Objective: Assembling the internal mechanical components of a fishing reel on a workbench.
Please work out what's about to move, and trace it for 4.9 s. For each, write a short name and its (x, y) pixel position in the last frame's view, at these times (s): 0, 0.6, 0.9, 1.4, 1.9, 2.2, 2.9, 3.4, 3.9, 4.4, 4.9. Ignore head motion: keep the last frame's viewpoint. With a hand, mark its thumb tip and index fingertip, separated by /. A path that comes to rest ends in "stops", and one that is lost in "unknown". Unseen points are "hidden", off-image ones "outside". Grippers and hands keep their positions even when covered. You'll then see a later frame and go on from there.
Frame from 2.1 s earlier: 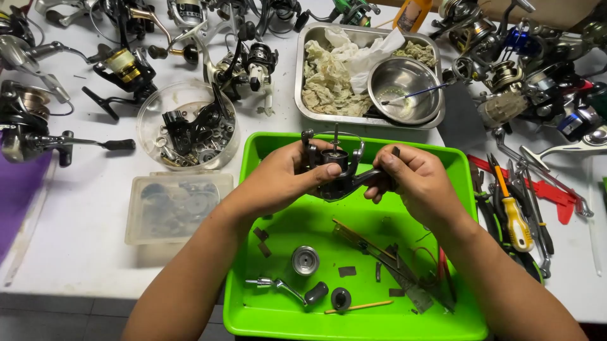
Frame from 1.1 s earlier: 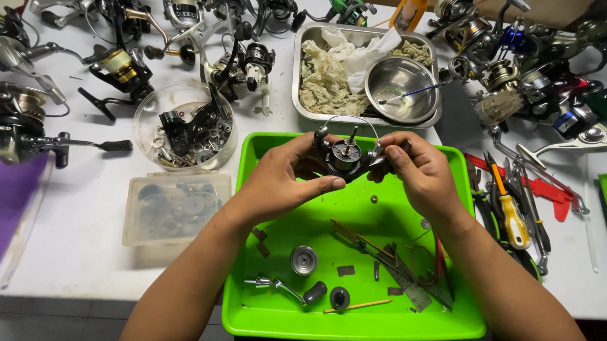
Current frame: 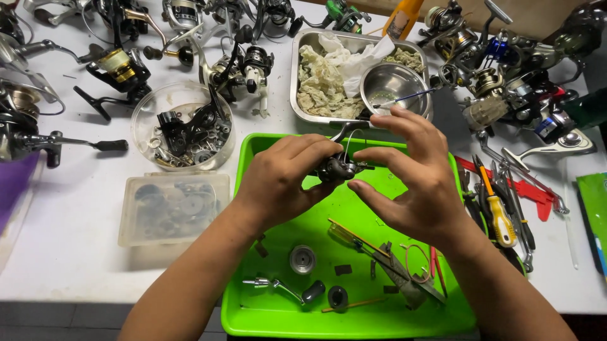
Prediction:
black spinning reel body: (336, 167) (342, 171) (343, 173) (345, 175) (347, 176) (342, 172) (282, 119) (239, 99) (215, 96) (210, 164) (262, 198)
left hand: (338, 175)/(337, 151) (336, 178)/(341, 153) (335, 179)/(344, 155) (335, 178)/(344, 156) (336, 181)/(347, 157) (335, 175)/(343, 153) (304, 138)/(282, 105) (260, 109)/(247, 99) (227, 105)/(215, 81) (219, 184)/(203, 130) (272, 213)/(261, 176)
right hand: (351, 181)/(358, 157) (359, 173)/(360, 166) (362, 175)/(362, 168) (364, 176)/(363, 170) (365, 177)/(366, 171) (360, 174)/(362, 166) (407, 137)/(414, 117) (333, 117)/(330, 93) (312, 96)/(315, 95) (314, 95)/(315, 94) (306, 217)/(298, 186)

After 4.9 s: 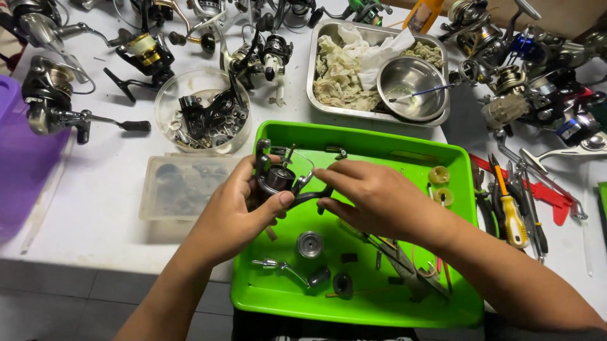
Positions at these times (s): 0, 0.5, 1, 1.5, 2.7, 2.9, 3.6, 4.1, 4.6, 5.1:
black spinning reel body: (280, 182) (282, 198) (283, 195) (279, 194) (276, 207) stops
left hand: (288, 195)/(279, 161) (305, 216)/(280, 175) (304, 211)/(262, 191) (302, 208)/(263, 189) (235, 195)/(222, 167) (193, 209)/(176, 179) (76, 215)/(72, 206) (97, 194)/(93, 184) (115, 190)/(113, 179) (117, 187)/(116, 181)
right hand: (320, 203)/(315, 173) (314, 222)/(323, 216) (316, 218)/(326, 214) (316, 218)/(323, 216) (407, 219)/(399, 196) (442, 227)/(438, 200) (469, 193)/(458, 215) (461, 193)/(451, 211) (458, 193)/(448, 210) (453, 196)/(451, 183)

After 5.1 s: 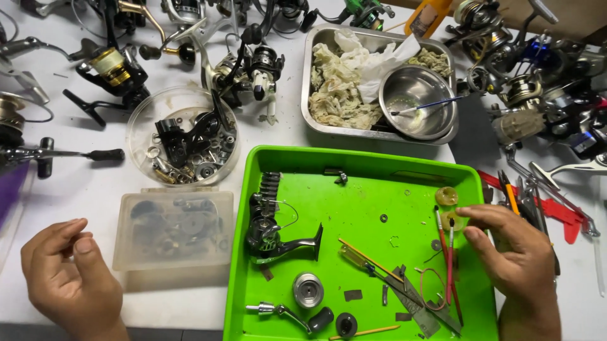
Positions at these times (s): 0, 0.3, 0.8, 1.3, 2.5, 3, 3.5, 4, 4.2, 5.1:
green and black spinning reel: (364, 11) (364, 11) (360, 1) outside (367, 180) (369, 190) (367, 169) (356, 170) (356, 172) (358, 192)
green spool with tan line: hidden hidden hidden hidden (404, 182) (397, 186) (397, 170) (398, 171) (395, 174) (399, 181)
small green drag knob: hidden hidden hidden hidden hidden (420, 190) (415, 170) (410, 164) (409, 167) (408, 174)
left hand: (83, 236)/(82, 226) (81, 237)/(79, 225) (83, 239)/(79, 226) (111, 258)/(86, 246) (385, 195)/(377, 159) (374, 181)/(374, 179) (381, 178)/(376, 155) (385, 194)/(366, 155) (384, 196)/(366, 161) (388, 218)/(379, 170)
right hand: (466, 230)/(463, 214) (439, 62)/(453, 16) (351, 21)/outside outside (409, 212)/(416, 166) (426, 197)/(424, 191) (424, 190)/(422, 159) (420, 174)/(413, 147) (414, 171)/(418, 160) (426, 176)/(412, 164)

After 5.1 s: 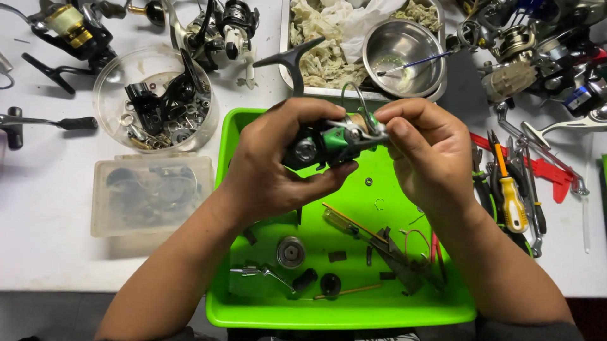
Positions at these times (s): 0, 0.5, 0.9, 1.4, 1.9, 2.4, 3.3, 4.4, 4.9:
green and black spinning reel: (324, 145) (324, 148) (319, 140) (322, 140) (319, 137) (318, 136) (316, 134) (319, 134) (321, 137)
green spool with tan line: (360, 127) (359, 129) (357, 139) (360, 137) (356, 138) (354, 138) (352, 136) (352, 136) (355, 143)
left hand: (352, 168)/(338, 115) (352, 168)/(338, 118) (346, 164)/(330, 118) (346, 159)/(334, 119) (343, 158)/(329, 117) (341, 158)/(329, 119) (339, 157)/(328, 117) (341, 159)/(330, 118) (342, 162)/(333, 123)
right hand: (394, 125)/(383, 115) (379, 139)/(372, 116) (389, 132)/(389, 124) (387, 134)/(386, 134) (384, 125)/(374, 112) (381, 129)/(371, 117) (379, 143)/(375, 135) (378, 144)/(374, 114) (374, 140)/(362, 121)

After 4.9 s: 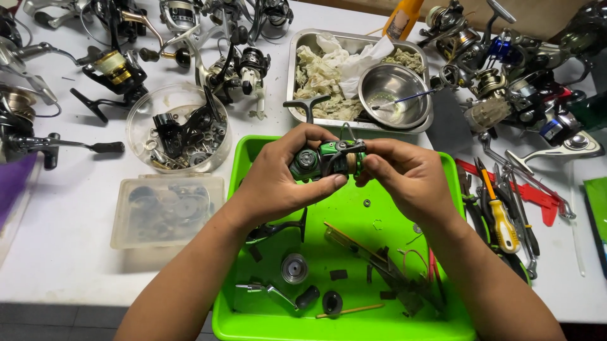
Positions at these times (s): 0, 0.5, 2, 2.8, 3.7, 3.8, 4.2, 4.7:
green and black spinning reel: (323, 159) (322, 158) (323, 161) (326, 164) (314, 155) (315, 156) (312, 151) (299, 138)
green spool with tan line: (352, 163) (351, 161) (356, 157) (357, 162) (343, 155) (345, 156) (367, 148) (396, 182)
left hand: (341, 179)/(333, 146) (341, 179)/(332, 146) (342, 180)/(335, 147) (345, 185)/(338, 150) (334, 174)/(323, 142) (335, 175)/(324, 142) (331, 171)/(322, 138) (313, 148)/(305, 120)
right hand: (368, 162)/(358, 147) (369, 178)/(365, 157) (364, 170)/(363, 151) (368, 170)/(369, 155) (359, 182)/(356, 151) (352, 190)/(352, 129) (368, 170)/(364, 131) (392, 198)/(389, 168)

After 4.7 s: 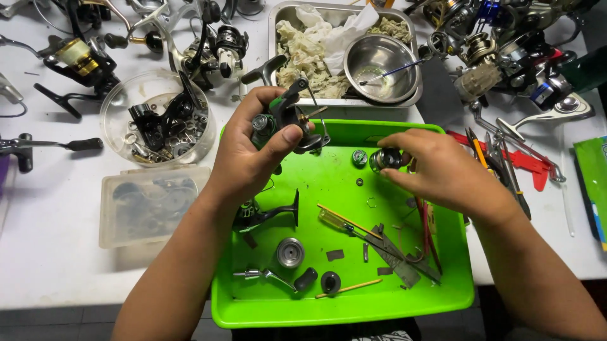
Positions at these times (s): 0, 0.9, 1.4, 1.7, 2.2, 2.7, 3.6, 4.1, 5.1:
green and black spinning reel: (283, 121) (304, 144) (309, 147) (314, 152) (313, 153) (311, 152) (284, 140) (303, 148) (312, 153)
left hand: (298, 130)/(288, 101) (323, 167)/(315, 122) (326, 171)/(321, 128) (329, 177)/(324, 136) (328, 178)/(321, 137) (330, 177)/(321, 136) (307, 159)/(294, 121) (320, 172)/(312, 131) (323, 177)/(316, 138)
right hand: (384, 176)/(380, 145) (329, 152)/(342, 135) (333, 150)/(338, 139) (336, 155)/(346, 144) (350, 152)/(355, 147) (347, 155)/(353, 147) (366, 153)/(364, 150) (375, 137)/(372, 123) (331, 155)/(344, 150)

